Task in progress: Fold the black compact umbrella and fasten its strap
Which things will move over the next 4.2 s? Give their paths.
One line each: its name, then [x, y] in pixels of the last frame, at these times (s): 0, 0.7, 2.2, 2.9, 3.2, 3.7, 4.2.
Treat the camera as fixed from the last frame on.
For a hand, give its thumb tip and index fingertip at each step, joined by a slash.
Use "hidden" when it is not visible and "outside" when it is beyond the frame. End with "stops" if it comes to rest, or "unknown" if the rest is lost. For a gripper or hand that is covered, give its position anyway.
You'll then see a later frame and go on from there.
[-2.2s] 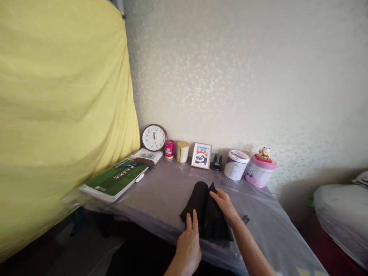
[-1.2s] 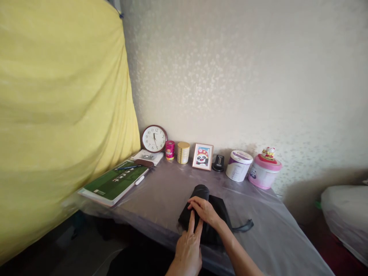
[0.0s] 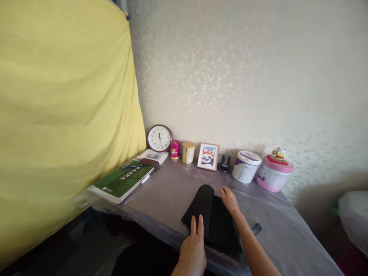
left hand: [196, 252]/[201, 216] [197, 251]/[201, 216] [196, 250]/[204, 221] [194, 248]/[198, 216] [194, 251]/[199, 217] [198, 247]/[198, 215] [198, 245]/[196, 214]
right hand: [220, 189]/[218, 189] [228, 208]/[227, 212] [195, 210]/[189, 210] [198, 190]/[195, 194] [201, 185]/[199, 187] [232, 203]/[229, 207] [227, 208]/[226, 213]

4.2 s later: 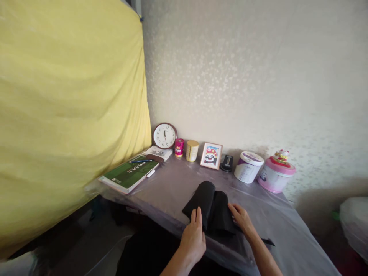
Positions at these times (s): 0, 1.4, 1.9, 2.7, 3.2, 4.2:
left hand: [200, 234]/[199, 208] [198, 227]/[194, 205] [197, 227]/[194, 204] [196, 233]/[195, 211] [193, 231]/[200, 207] [193, 233]/[192, 209]
right hand: [228, 204]/[227, 209] [225, 192]/[221, 197] [226, 193]/[223, 197] [201, 180]/[202, 180] [196, 187]/[195, 185] [200, 182]/[197, 188]

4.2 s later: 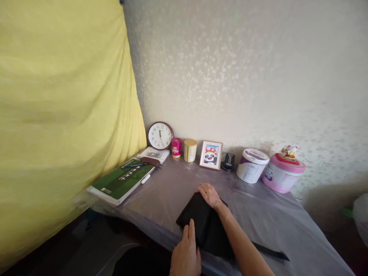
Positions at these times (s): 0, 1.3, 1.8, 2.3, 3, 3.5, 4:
black compact umbrella: [203, 219] [231, 228] [217, 225] [208, 217] [211, 220] [211, 220] [209, 218]
left hand: [193, 250]/[192, 220] [211, 265]/[204, 226] [199, 244]/[195, 240] [202, 240]/[196, 235] [201, 240]/[191, 224] [202, 240]/[193, 225] [202, 244]/[191, 225]

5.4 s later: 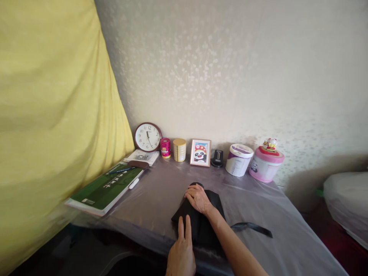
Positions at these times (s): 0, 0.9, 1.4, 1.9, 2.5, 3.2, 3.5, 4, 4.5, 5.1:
left hand: [182, 251]/[188, 218] [183, 257]/[190, 217] [184, 260]/[190, 218] [183, 261]/[187, 221] [187, 257]/[186, 222] [186, 253]/[184, 218] [187, 252]/[183, 218] [188, 250]/[183, 219] stops
right hand: [187, 194]/[185, 199] [223, 204]/[222, 203] [214, 203]/[213, 202] [191, 192]/[191, 187] [184, 200]/[181, 202] [187, 206]/[183, 205] [189, 188]/[186, 190] [198, 189]/[194, 187] [223, 199]/[219, 200] [210, 201]/[210, 199]

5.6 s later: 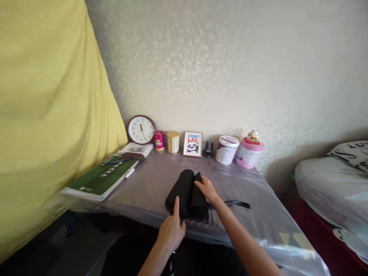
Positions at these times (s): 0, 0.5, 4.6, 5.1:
black compact umbrella: [187, 195] [184, 194] [187, 202] [188, 198]

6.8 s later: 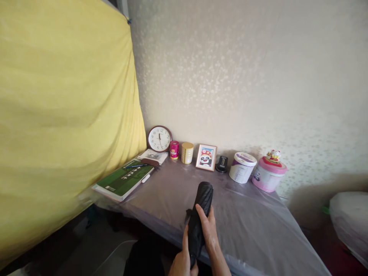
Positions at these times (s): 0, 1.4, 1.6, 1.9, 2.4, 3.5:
left hand: [199, 263]/[186, 229] [191, 259]/[185, 218] unknown
right hand: [199, 206]/[202, 202] [196, 207]/[201, 206] [198, 205]/[203, 202] [197, 207]/[204, 198] [198, 212]/[197, 211] [197, 199]/[195, 199]

